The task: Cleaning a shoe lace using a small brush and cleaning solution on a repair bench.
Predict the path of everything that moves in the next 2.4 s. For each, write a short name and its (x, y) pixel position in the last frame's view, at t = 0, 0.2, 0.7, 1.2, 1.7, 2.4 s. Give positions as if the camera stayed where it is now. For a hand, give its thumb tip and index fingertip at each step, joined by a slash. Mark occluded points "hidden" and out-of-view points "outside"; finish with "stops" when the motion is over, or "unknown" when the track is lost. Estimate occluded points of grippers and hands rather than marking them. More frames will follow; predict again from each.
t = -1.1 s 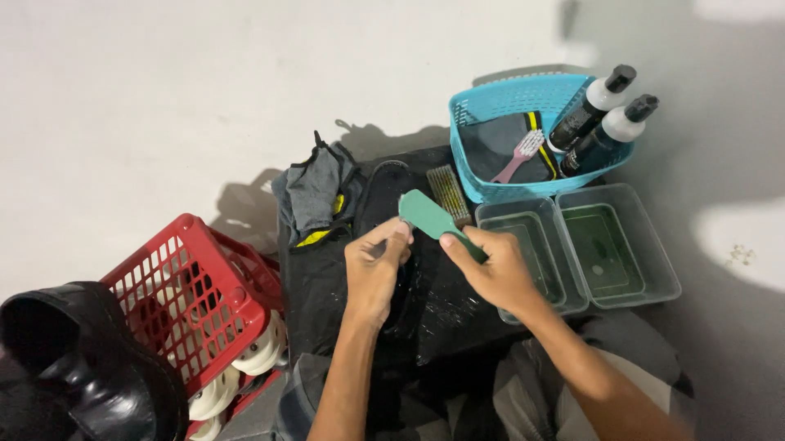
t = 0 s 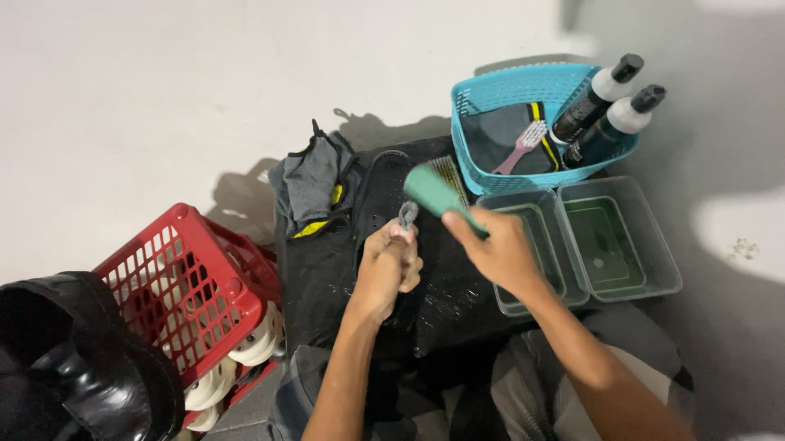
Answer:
green cleaning brush: (443, 201) (448, 201) (440, 202) (450, 198) (450, 205) (416, 257)
gray-black shoelace: (407, 217) (397, 207) (405, 216) (412, 211) (390, 207) (366, 205)
left hand: (405, 234)/(413, 241) (393, 225)/(404, 233) (407, 243)/(412, 242) (413, 230)/(414, 213) (392, 217)/(397, 207) (373, 211)/(386, 229)
right hand: (449, 221)/(472, 251) (455, 218)/(473, 255) (451, 215)/(467, 251) (462, 210)/(487, 252) (461, 214)/(484, 257) (429, 258)/(461, 284)

